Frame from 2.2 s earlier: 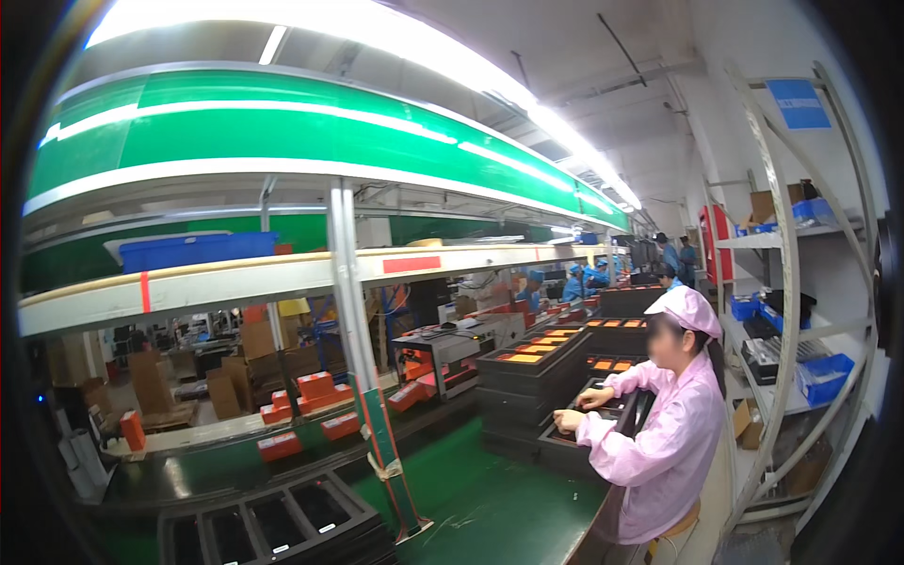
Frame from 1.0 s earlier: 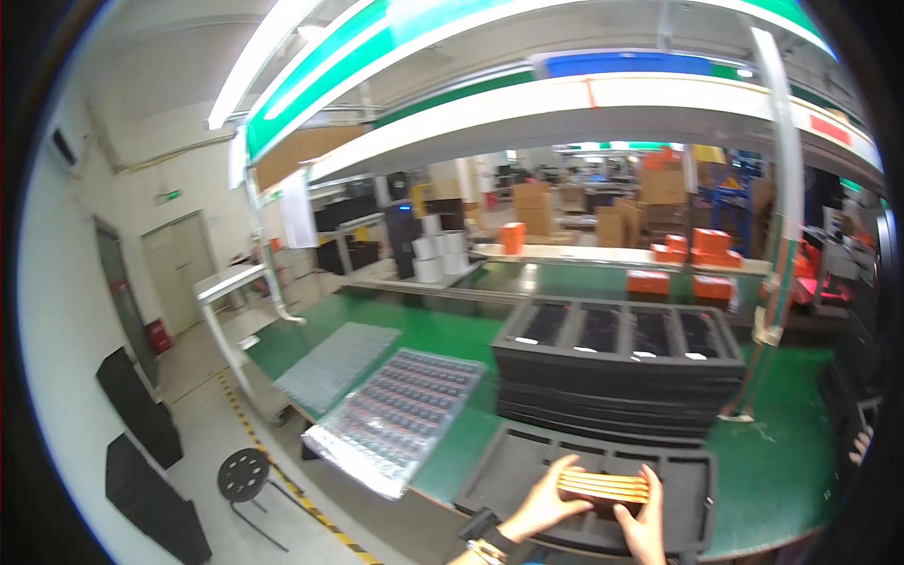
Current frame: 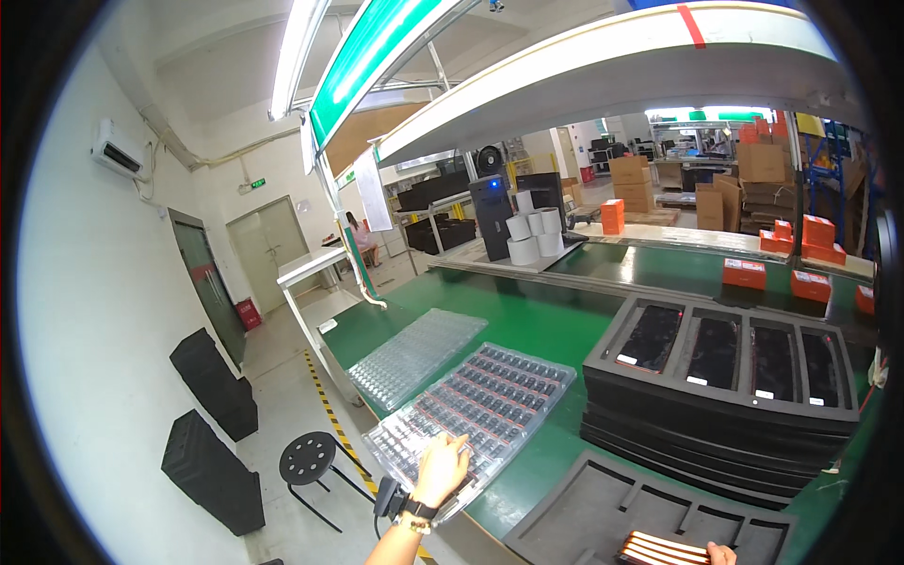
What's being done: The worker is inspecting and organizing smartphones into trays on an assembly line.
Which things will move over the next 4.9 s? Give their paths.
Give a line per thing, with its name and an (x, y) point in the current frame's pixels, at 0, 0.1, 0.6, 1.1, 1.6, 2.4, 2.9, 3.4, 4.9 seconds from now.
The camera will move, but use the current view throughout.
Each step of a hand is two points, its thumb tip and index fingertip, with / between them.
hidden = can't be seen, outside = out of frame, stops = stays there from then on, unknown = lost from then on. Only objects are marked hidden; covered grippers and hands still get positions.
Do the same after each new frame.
left hand: (468, 454)/(464, 439) (475, 448)/(472, 438) (463, 428)/(459, 430) (472, 437)/(463, 430) (465, 444)/(463, 430) (447, 439)/(462, 433) (452, 438)/(455, 434) (461, 433)/(458, 432) (460, 429)/(450, 427)

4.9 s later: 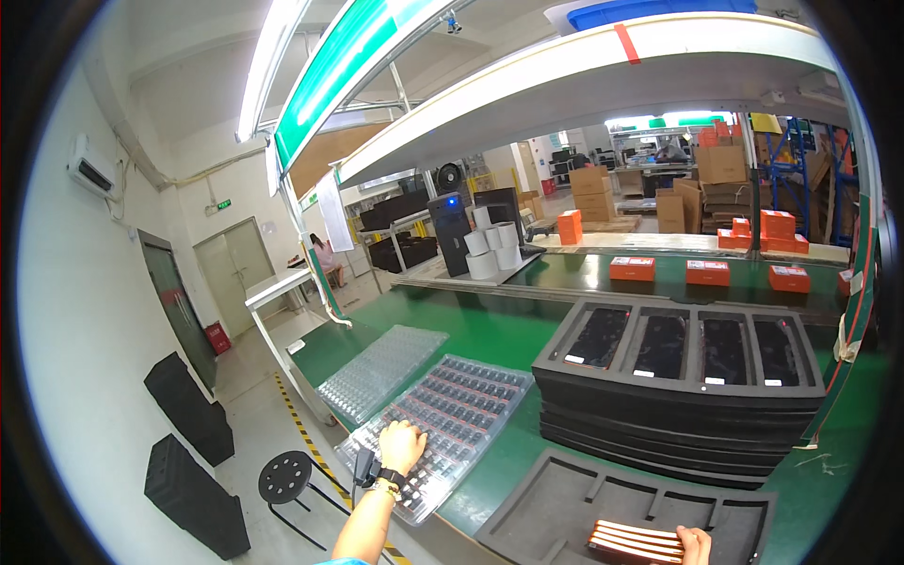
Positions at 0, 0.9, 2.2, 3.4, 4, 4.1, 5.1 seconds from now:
stack of orange smartphones: hidden (636, 543) (684, 522) (676, 527) (672, 528) stops
left hand: (426, 437)/(417, 437) (417, 431)/(410, 430) (664, 513)/(684, 496) (677, 508)/(691, 490) (680, 511)/(700, 486) (681, 512)/(700, 486) (677, 515)/(682, 507)

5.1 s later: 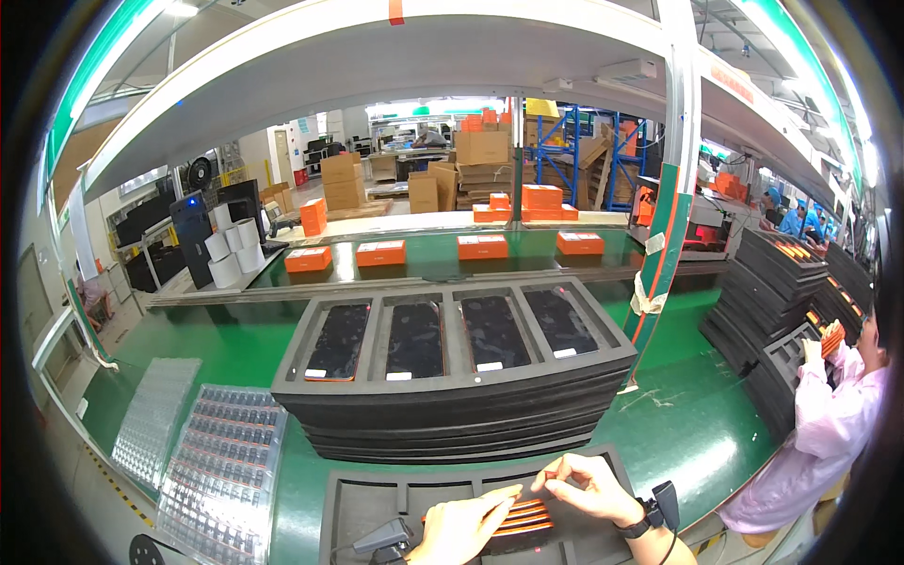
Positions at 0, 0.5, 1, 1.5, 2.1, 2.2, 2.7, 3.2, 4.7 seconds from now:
small SIM card trays: (531, 480) (519, 500) (522, 499) (524, 498) (526, 496) (526, 497) (525, 504) (521, 507) hidden
right hand: (547, 487)/(562, 490) (530, 506)/(534, 497) (530, 514)/(530, 507) (528, 507)/(530, 499) (534, 491)/(539, 484) (535, 495)/(537, 486) (535, 507)/(542, 499) (533, 513)/(535, 504) (553, 512)/(550, 514)

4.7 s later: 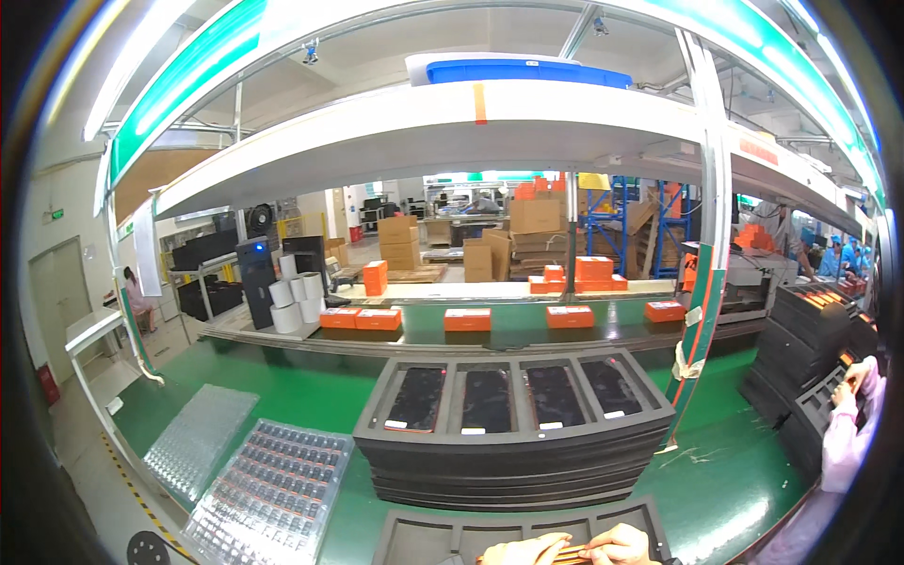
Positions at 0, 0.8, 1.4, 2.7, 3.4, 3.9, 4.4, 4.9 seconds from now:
right hand: (592, 551)/(589, 554) (566, 542)/(568, 532) (562, 545)/(566, 537) (583, 527)/(587, 514) (582, 550)/(583, 542) (578, 560)/(581, 553) (575, 564)/(578, 555) (579, 562)/(587, 554)

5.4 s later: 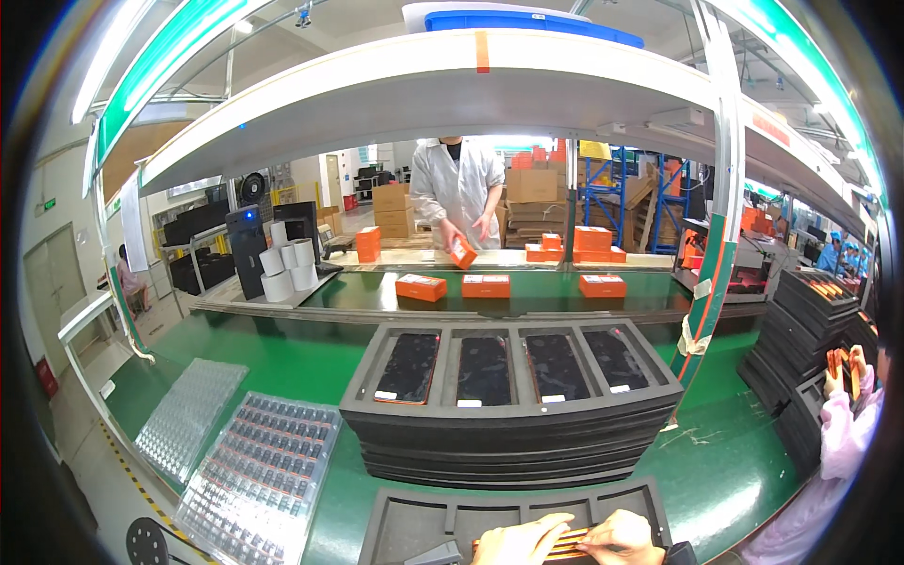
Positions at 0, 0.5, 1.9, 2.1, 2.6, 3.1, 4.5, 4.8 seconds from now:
right hand: (581, 547)/(592, 543) (582, 547)/(589, 540) (589, 540)/(607, 531) (583, 546)/(602, 529) (571, 554)/(577, 544) (568, 563)/(581, 554) (576, 545)/(560, 520) (572, 547)/(562, 527)

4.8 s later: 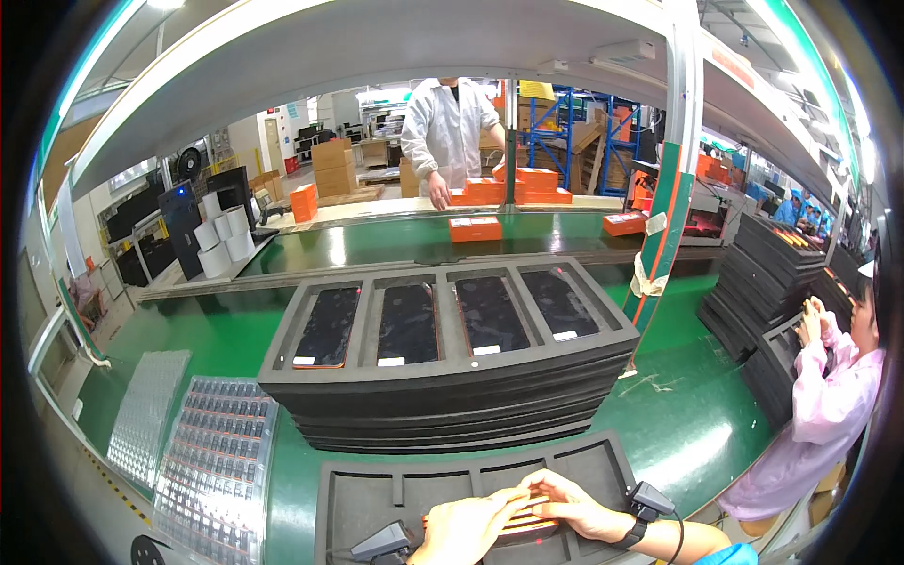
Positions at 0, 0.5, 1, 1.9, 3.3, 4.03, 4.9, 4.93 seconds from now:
stack of orange smartphones: (520, 518) (515, 521) (521, 518) (519, 520) (503, 505) (487, 513) hidden hidden
small SIM card trays: hidden hidden (548, 511) (534, 523) hidden hidden hidden hidden
left hand: (516, 506)/(523, 494) (517, 514)/(519, 503) (523, 506)/(526, 489) (515, 511)/(524, 488) (496, 532)/(481, 495) (464, 528)/(460, 513) (349, 523)/(339, 498) (353, 524)/(342, 499)
right hand: (534, 512)/(520, 489) (522, 519)/(530, 502) (564, 500)/(577, 490) (543, 524)/(549, 518) (554, 516)/(561, 513) (516, 534)/(519, 510) (637, 500)/(642, 467) (634, 500)/(640, 467)

